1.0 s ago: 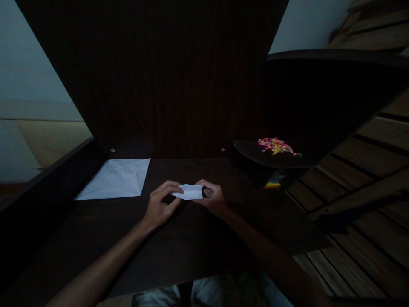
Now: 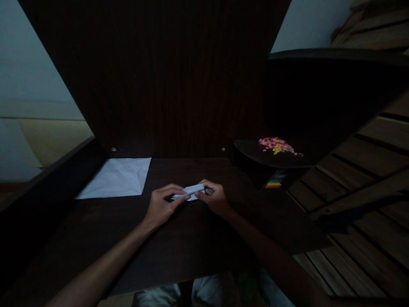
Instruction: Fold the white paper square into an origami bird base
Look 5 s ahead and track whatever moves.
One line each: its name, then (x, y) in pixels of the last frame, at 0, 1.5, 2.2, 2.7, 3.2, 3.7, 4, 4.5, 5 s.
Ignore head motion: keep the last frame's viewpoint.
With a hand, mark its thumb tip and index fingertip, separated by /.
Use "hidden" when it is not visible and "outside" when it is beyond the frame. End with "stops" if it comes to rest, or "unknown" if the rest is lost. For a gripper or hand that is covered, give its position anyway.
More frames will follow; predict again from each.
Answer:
small white folded origami paper: (192, 192) (195, 190) (195, 190) (190, 197) (188, 204) (188, 207) stops
right hand: (194, 194)/(196, 192) (200, 187)/(203, 191) (202, 187)/(200, 188) (193, 200)/(195, 199) (188, 206)/(196, 213) (186, 207)/(197, 213) stops

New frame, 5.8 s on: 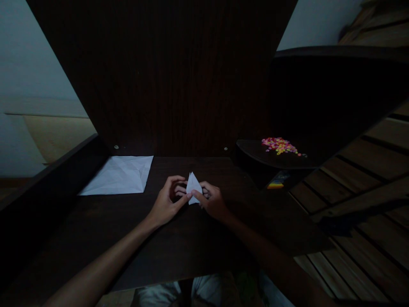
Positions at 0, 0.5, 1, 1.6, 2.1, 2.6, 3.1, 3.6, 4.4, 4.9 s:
small white folded origami paper: (194, 189) (192, 188) (192, 189) (193, 191) (193, 192) (190, 196) (190, 196) (190, 196) (191, 201) (192, 201)
left hand: (191, 196)/(186, 180) (189, 193)/(187, 182) (189, 193)/(188, 181) (189, 195)/(190, 181) (190, 194)/(193, 187) (188, 193)/(192, 194) (187, 197)/(191, 196) (189, 200)/(192, 200) stops
right hand: (192, 192)/(195, 194) (200, 185)/(195, 179) (198, 187)/(196, 181) (198, 190)/(194, 177) (198, 192)/(196, 184) (193, 197)/(192, 195) (193, 195)/(193, 196) (192, 199)/(192, 199) (192, 196)/(195, 200) (193, 196)/(195, 200)

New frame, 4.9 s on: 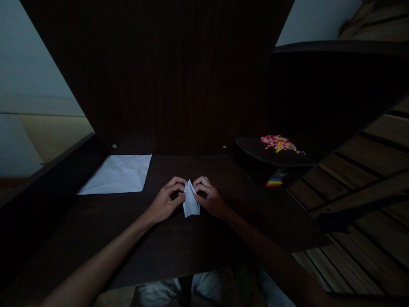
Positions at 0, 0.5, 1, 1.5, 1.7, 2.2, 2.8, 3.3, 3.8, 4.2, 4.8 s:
small white folded origami paper: (191, 200) (189, 200) (188, 204) (193, 203) (194, 201) (188, 188) (189, 182) stops
left hand: (190, 194)/(190, 198) (188, 191)/(188, 195) (188, 191)/(188, 196) (191, 195)/(191, 198) (192, 200)/(192, 204) (186, 186)/(187, 186) (188, 191)/(181, 179) (189, 193)/(185, 176) (189, 195)/(186, 188) (188, 195)/(186, 193) (189, 191)/(191, 190)
right hand: (192, 194)/(194, 198) (191, 196)/(193, 198) (190, 198)/(191, 199) (194, 192)/(193, 195) (195, 190)/(195, 194) (191, 194)/(194, 183) (196, 187)/(194, 177) (195, 190)/(196, 174) (195, 192)/(199, 186) (195, 192)/(192, 190) (195, 190)/(194, 189)

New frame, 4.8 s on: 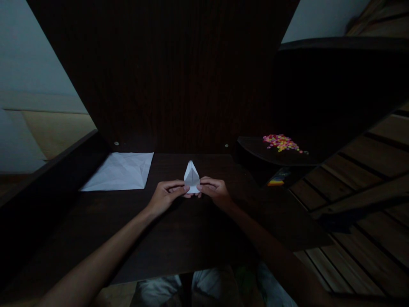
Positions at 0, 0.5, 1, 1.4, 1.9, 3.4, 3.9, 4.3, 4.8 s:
left hand: (191, 189)/(193, 188) (187, 189)/(191, 185) (192, 190)/(191, 180) (192, 189)/(189, 181) (193, 189)/(194, 191) (194, 191)/(193, 191) (193, 189)/(193, 193) (191, 188)/(191, 191) (193, 191)/(188, 171)
right hand: (197, 188)/(195, 187) (199, 188)/(194, 186) (195, 189)/(196, 184) (196, 190)/(204, 184) (196, 190)/(205, 184) (197, 188)/(205, 183) (197, 188)/(205, 184) (196, 189)/(203, 183) (196, 191)/(198, 171)

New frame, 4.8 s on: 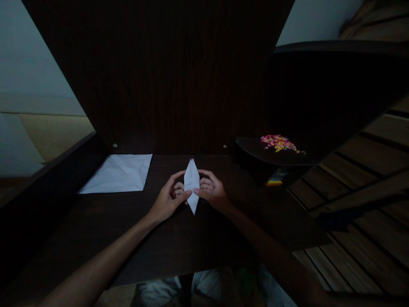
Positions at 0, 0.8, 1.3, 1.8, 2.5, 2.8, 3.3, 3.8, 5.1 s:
left hand: (192, 193)/(186, 172) (191, 195)/(189, 173) (191, 194)/(192, 183) (189, 190)/(191, 180) (187, 185)/(181, 180) (188, 186)/(191, 182) (188, 188)/(184, 170) (187, 189)/(187, 181) (188, 189)/(180, 184)
right hand: (194, 192)/(196, 173) (193, 195)/(194, 172) (193, 194)/(192, 177) (192, 192)/(193, 180) (196, 189)/(193, 182) (196, 189)/(190, 183) (199, 186)/(198, 173) stops

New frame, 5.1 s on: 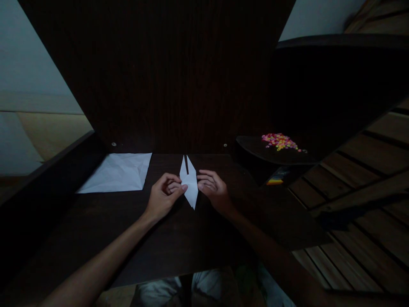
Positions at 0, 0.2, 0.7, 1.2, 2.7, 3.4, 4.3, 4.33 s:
left hand: (188, 188)/(180, 183) (188, 189)/(177, 184) (190, 187)/(186, 181) (191, 190)/(188, 193) (189, 186)/(186, 195) (185, 183)/(182, 194) (194, 194)/(191, 195) (195, 194)/(192, 194)
right hand: (198, 185)/(197, 174) (194, 185)/(194, 187) (193, 186)/(195, 191) (192, 189)/(194, 194) (188, 198)/(192, 203) (186, 208)/(188, 213) (194, 188)/(196, 197) (194, 188)/(197, 197)

